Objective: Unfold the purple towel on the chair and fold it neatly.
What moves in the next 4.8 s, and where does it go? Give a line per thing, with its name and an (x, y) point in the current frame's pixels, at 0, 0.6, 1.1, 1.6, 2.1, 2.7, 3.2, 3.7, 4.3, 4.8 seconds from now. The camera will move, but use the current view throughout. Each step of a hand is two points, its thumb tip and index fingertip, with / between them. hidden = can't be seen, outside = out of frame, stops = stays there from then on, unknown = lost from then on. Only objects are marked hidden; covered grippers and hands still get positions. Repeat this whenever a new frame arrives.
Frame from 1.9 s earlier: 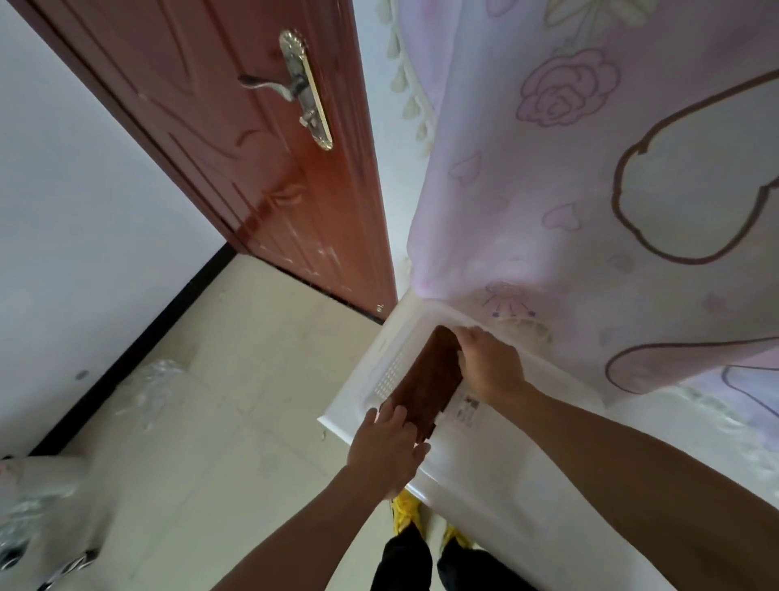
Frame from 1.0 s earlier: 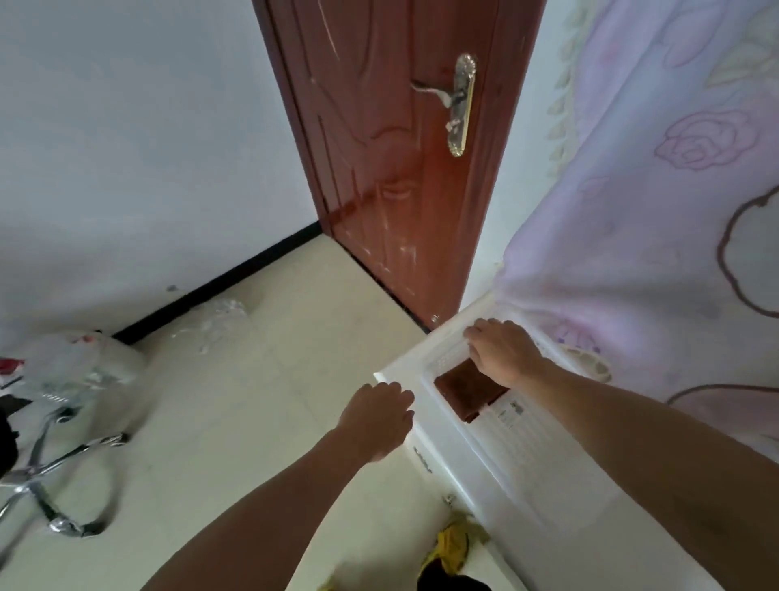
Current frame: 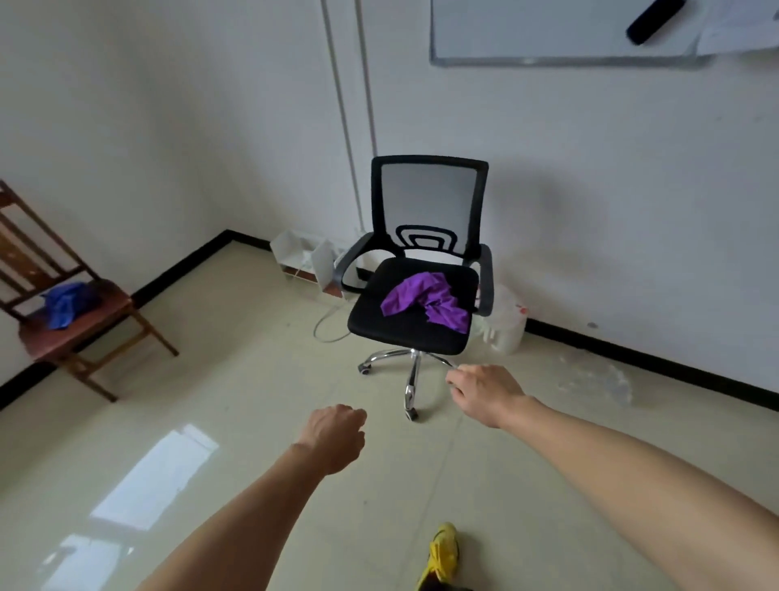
purple towel: (426, 297) (426, 297) (426, 297) (426, 297) (409, 295) (403, 306) (415, 288) (410, 303) (414, 295) (411, 296)
left hand: (361, 426)/(357, 421) (347, 298)/(345, 301) (370, 277)/(369, 282) (402, 297)/(402, 303) (384, 278)/(384, 284) (378, 294)/(377, 291) (392, 268)/(394, 259) (380, 290)/(378, 291) (384, 282)/(382, 279) (374, 288)/(371, 289)
right hand: (453, 380)/(455, 383) (418, 273)/(417, 273) (429, 263)/(432, 263) (435, 291)/(451, 282) (428, 322)/(429, 310) (414, 287)/(416, 289) (446, 282)/(446, 281) (427, 268)/(434, 271) (423, 282)/(431, 296) (415, 282)/(420, 280)

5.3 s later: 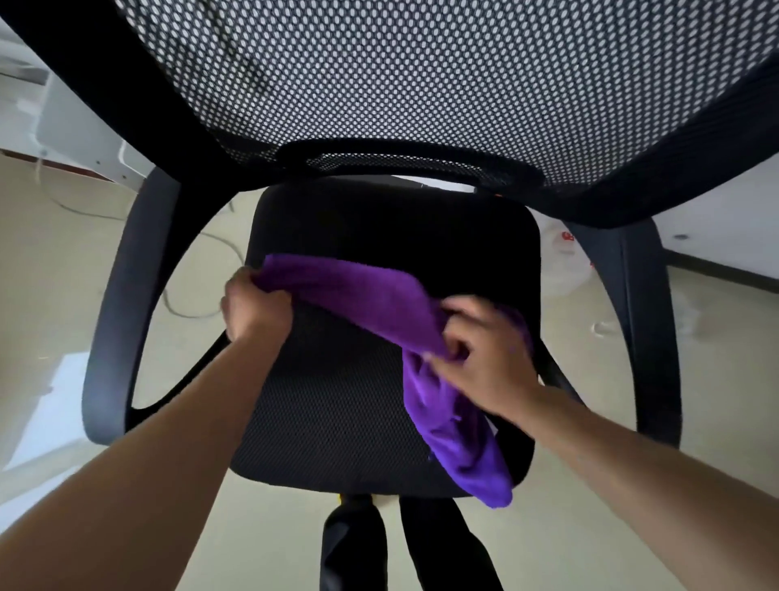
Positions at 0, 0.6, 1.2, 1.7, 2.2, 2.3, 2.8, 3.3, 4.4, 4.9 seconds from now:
purple towel: (411, 331) (384, 379) (441, 305) (437, 307) (439, 346) (446, 338) (393, 336) (394, 313) (447, 341) (427, 348)
left hand: (273, 295)/(269, 284) (328, 314)/(311, 337) (385, 328)/(358, 310) (344, 315)/(353, 249) (330, 335)/(355, 280) (341, 328)/(356, 280) (334, 257)/(334, 270) (304, 273)/(292, 261) (415, 357)/(395, 364) (336, 312)/(330, 327)
right hand: (433, 361)/(456, 358) (402, 397)/(416, 386) (496, 273)/(505, 287) (462, 329)/(505, 285) (472, 359)/(461, 356) (487, 336)/(471, 341) (440, 348)/(449, 320) (519, 319)/(528, 291) (496, 282)/(497, 288) (473, 347)/(473, 366)

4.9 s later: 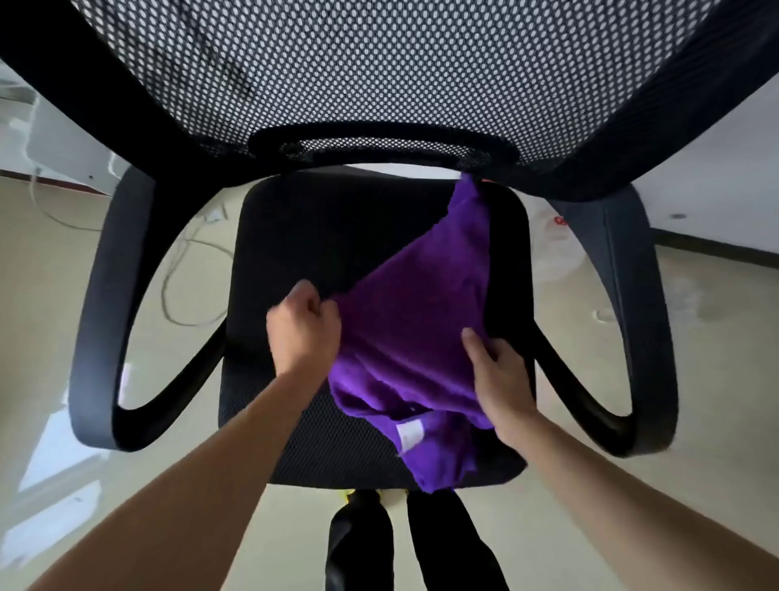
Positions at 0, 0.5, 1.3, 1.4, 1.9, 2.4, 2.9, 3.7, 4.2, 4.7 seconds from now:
purple towel: (416, 335) (419, 357) (422, 355) (423, 361) (405, 368) (388, 374) (383, 359) (372, 311) (382, 338) (386, 341)
left hand: (322, 303)/(315, 318) (365, 347)/(362, 318) (383, 332)/(371, 304) (386, 353)/(379, 338) (371, 299)/(361, 331) (339, 352)/(331, 312) (322, 312)/(310, 301) (309, 345)/(295, 359) (311, 390)/(290, 391) (323, 246)/(324, 235)
right hand: (464, 333)/(467, 353) (453, 256)/(466, 256) (482, 304)/(497, 287) (484, 307)/(489, 303) (503, 318)/(510, 312) (477, 350)/(484, 339) (506, 296)/(518, 294) (426, 321)/(433, 332) (469, 341)/(486, 351) (476, 255)/(493, 261)

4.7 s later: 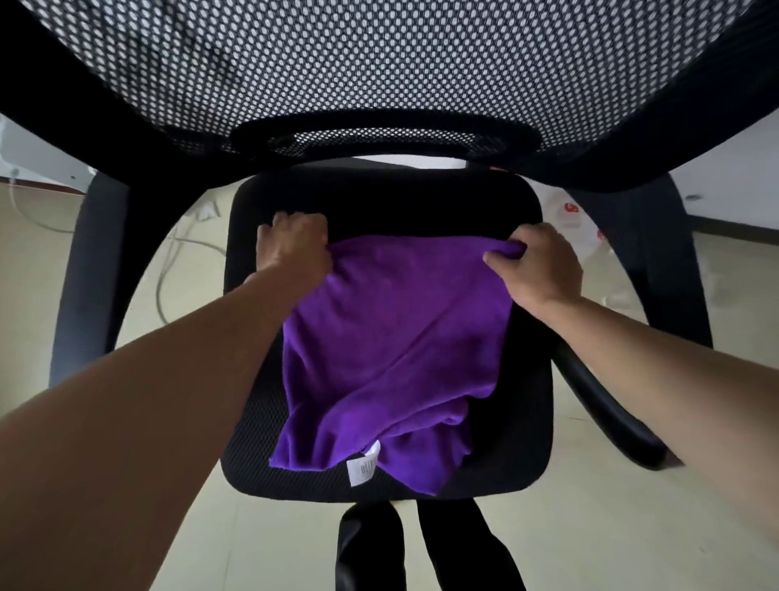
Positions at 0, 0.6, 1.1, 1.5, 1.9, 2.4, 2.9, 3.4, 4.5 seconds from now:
purple towel: (392, 347) (377, 317) (376, 322) (382, 324) (375, 346) (372, 349) (370, 380) (373, 499) outside
left hand: (321, 247)/(321, 235) (288, 272)/(263, 265) (334, 416)/(334, 444) (330, 390)/(327, 379) (285, 430)/(284, 422) (340, 486)/(335, 472) (340, 547)/(329, 547) outside outside
right hand: (486, 251)/(505, 257) (498, 257)/(512, 266) (458, 429)/(458, 436) (537, 399)/(529, 407) (469, 504)/(477, 493) (418, 476)/(451, 439) (408, 499)/(416, 509) (518, 577)/(518, 590) outside

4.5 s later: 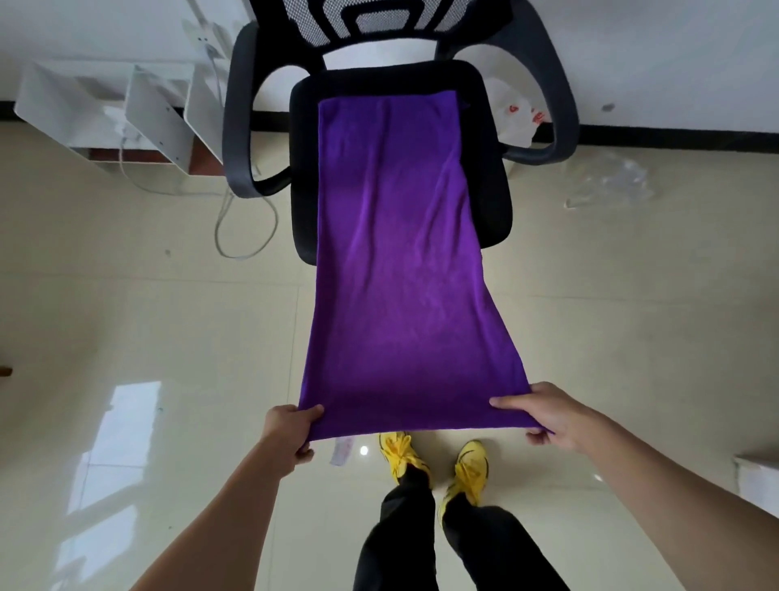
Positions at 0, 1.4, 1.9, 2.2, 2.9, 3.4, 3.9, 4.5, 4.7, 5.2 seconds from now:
purple towel: (399, 274) (404, 157) (401, 176) (397, 180) (396, 167) (398, 152) (397, 167) stops
left hand: (323, 412)/(308, 422) (306, 119)/(306, 137) (321, 120)/(318, 122) (336, 113)/(327, 104) (351, 137)/(339, 119) (320, 107)/(321, 99) (315, 97)/(318, 104) (315, 116)/(320, 117) (314, 102)/(318, 112) (316, 87)/(318, 106)
right hand: (488, 407)/(497, 409) (502, 114)/(502, 125) (473, 107)/(473, 117) (459, 108)/(463, 107) (447, 115)/(456, 104) (478, 84)/(484, 99) (465, 83)/(467, 97) (470, 91)/(474, 106) (470, 82)/(475, 96) (470, 76)/(474, 87)

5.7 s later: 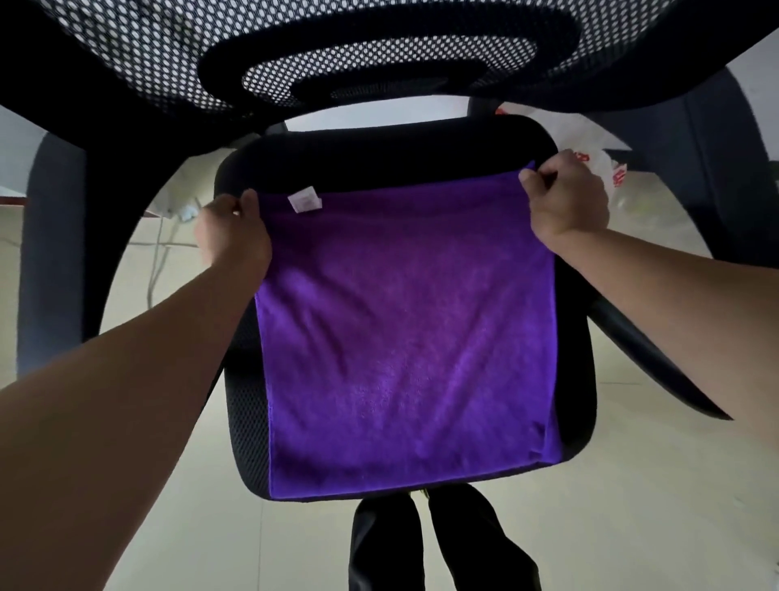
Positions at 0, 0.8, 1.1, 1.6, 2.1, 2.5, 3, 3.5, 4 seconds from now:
purple towel: (408, 331) (400, 338) (401, 339) (403, 353) (401, 359) (404, 348) (408, 357) (409, 365) (416, 358)
left hand: (244, 184)/(247, 214) (296, 481)/(284, 475) (294, 493)/(289, 487) (288, 489)/(291, 500) (279, 493)/(279, 502) (279, 493)/(275, 502) (272, 505)/(268, 505) (329, 362)/(329, 329) (371, 290)/(356, 246)
right hand: (529, 162)/(543, 170) (545, 463)/(558, 469) (543, 459)/(547, 463) (553, 466)/(539, 461) (573, 448)/(552, 458) (561, 469)/(568, 469) (550, 468)/(569, 459) (470, 325)/(472, 288) (467, 262)/(478, 210)

